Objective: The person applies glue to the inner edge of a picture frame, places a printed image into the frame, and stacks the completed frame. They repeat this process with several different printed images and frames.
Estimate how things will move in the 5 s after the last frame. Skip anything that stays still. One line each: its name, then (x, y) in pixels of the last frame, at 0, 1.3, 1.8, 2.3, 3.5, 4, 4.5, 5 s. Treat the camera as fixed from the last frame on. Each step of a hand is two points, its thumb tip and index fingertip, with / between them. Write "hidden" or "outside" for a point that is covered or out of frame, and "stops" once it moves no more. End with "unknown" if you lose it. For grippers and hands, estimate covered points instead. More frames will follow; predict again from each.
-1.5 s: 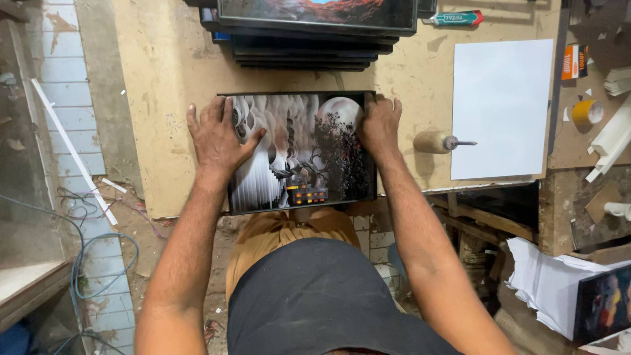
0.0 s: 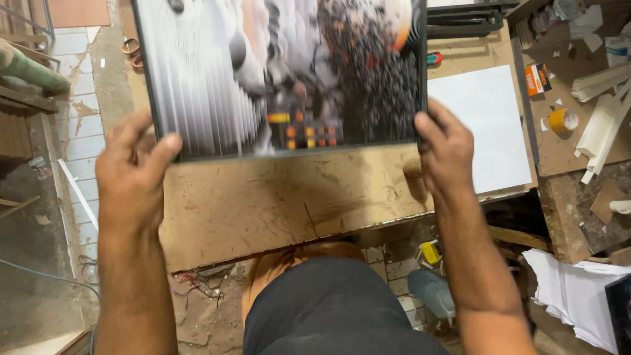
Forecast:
black picture frame: hidden outside outside (505, 46) (285, 203) (280, 201) stops
glue bottle: (414, 177) (414, 177) (414, 177) (414, 177) (420, 165) (311, 175) (247, 168) (254, 167)
right hand: (419, 119)/(417, 100) (405, 21)/outside outside outside (403, 166)/(425, 167) (304, 183)/(321, 165) (234, 184)/(238, 157) (240, 178)/(245, 157)

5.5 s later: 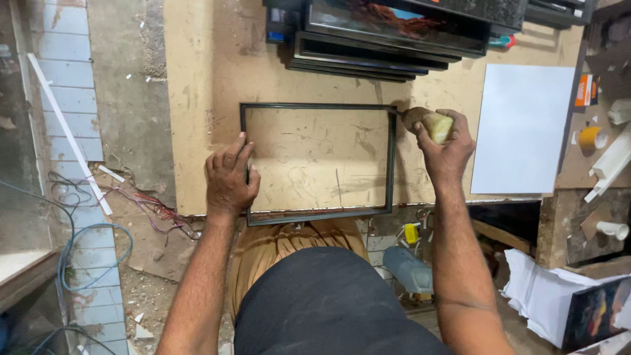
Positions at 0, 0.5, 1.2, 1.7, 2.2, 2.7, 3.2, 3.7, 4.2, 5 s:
black picture frame: (318, 163) (313, 162) (330, 152) (333, 152) (333, 150) (332, 150) (331, 152) (327, 151) stops
glue bottle: (427, 124) (402, 199) (381, 179) (302, 122) (288, 134) (292, 247) (381, 209) (441, 215) (501, 183) (473, 153)
green boat print with white back: (522, 129) (522, 129) (522, 129) (522, 129) (522, 129) (522, 129) (522, 129) (522, 129) (522, 129) (502, 129)
left hand: (251, 170)/(249, 144) (248, 169)/(248, 141) (265, 154)/(252, 129) (257, 146)/(251, 126) (257, 146)/(252, 126) (258, 146)/(253, 127) (258, 146)/(253, 127) (256, 147)/(252, 129) (394, 184)/(395, 165) (453, 165)/(441, 134)
right hand: (419, 127)/(438, 114) (395, 206)/(411, 188) (374, 183)/(390, 163) (292, 124)/(310, 101) (279, 139)/(290, 114) (296, 259)/(287, 238) (374, 216)/(383, 195) (428, 219)/(447, 200) (472, 195)/(489, 193) (542, 177)/(539, 184)

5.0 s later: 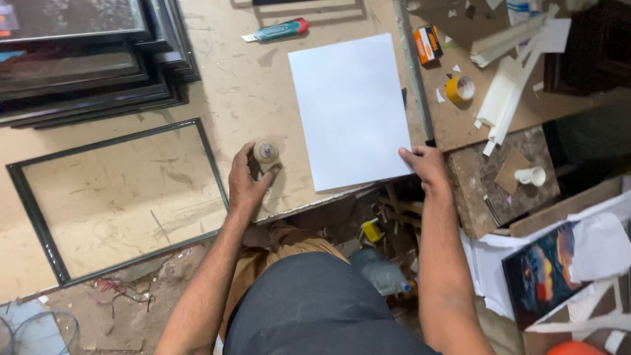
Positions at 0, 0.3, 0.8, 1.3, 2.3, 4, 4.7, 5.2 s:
green boat print with white back: (351, 111) (355, 103) (323, 113) (343, 121) (344, 118) hidden (105, 225) (143, 196)
left hand: (278, 169)/(251, 142) (258, 186)/(223, 162) (281, 144)/(269, 120) (371, 103)/(346, 41) (399, 197)/(393, 166) unknown
right hand: (398, 150)/(403, 157) (414, 142)/(413, 142) (342, 161)/(352, 151) (362, 198)/(365, 198) (400, 184)/(414, 176) (387, 146)/(378, 144) (193, 239)/(192, 217) (218, 208)/(217, 185)

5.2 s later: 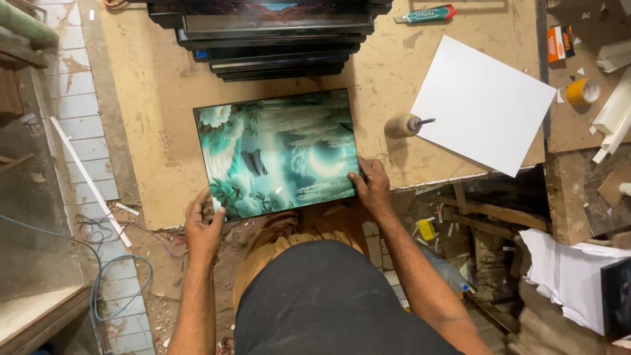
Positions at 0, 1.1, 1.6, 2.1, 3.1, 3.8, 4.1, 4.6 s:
black picture frame: (278, 155) (280, 155) (279, 155) (280, 156) (304, 185) (291, 71) outside outside
green boat print with white back: (278, 155) (284, 155) (283, 155) (284, 155) (302, 181) (289, 69) outside outside
left hand: (223, 210)/(210, 189) (224, 212)/(208, 191) (235, 134)/(204, 104) (234, 187)/(201, 169) (271, 256)/(264, 248) (232, 221)/(215, 193) (181, 35)/(167, 3) outside
right hand: (351, 174)/(355, 152) (357, 187)/(364, 164) (334, 114)/(330, 81) (351, 157)/(368, 141) (361, 232)/(356, 218) (386, 193)/(382, 164) (382, 19)/outside outside

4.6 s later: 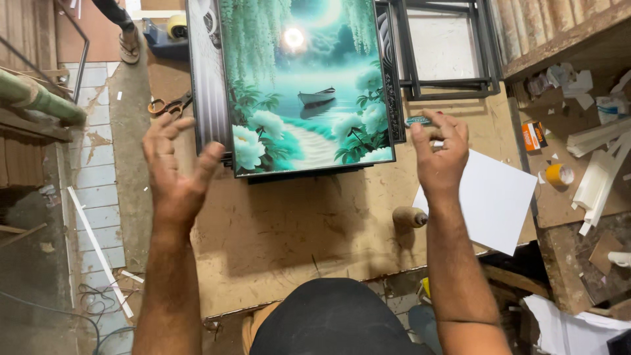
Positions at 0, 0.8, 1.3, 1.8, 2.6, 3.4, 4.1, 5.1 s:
glue bottle: (409, 217) (409, 217) (409, 217) (409, 217) (409, 217) (348, 237) (258, 227) (348, 204)
black picture frame: (449, 41) (446, 48) (457, 44) (537, 111) (285, 251) (297, 245) (309, 243) (304, 249)
left hand: (214, 148)/(190, 119) (142, 110)/(189, 108) (115, 213)/(151, 207) (331, 255)/(329, 236) (235, 288)/(227, 277) (233, 249)/(216, 227) (234, 245)/(218, 224) (229, 244)/(221, 222)
right hand: (415, 124)/(422, 109) (414, 64)/(405, 70) (426, 69)/(433, 67) (547, 226)/(549, 208) (381, 281)/(380, 267) (343, 249)/(357, 228) (249, 239)/(258, 214) (336, 209)/(354, 196)

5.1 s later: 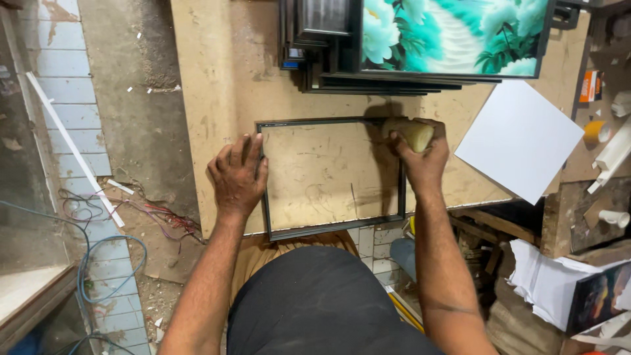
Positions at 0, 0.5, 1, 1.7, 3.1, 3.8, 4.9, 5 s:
glue bottle: (408, 133) (426, 146) (418, 253) (331, 161) (341, 230) (448, 221) (434, 146) (434, 148)
black picture frame: (333, 177) (335, 174) (333, 175) (346, 175) (344, 177) (348, 175) (366, 177) (366, 177)
left hand: (264, 163)/(259, 136) (261, 160)/(258, 136) (258, 160)/(257, 136) (269, 156)/(265, 136) (272, 155)/(266, 133) (274, 153)/(273, 132) (452, 153)/(439, 131) (454, 155)/(437, 128)
right hand: (395, 137)/(417, 125) (416, 147)/(440, 138) (410, 256)/(433, 241) (320, 170)/(342, 146) (333, 241)/(340, 218) (440, 225)/(459, 211) (533, 178)/(537, 163) (542, 177)/(543, 166)

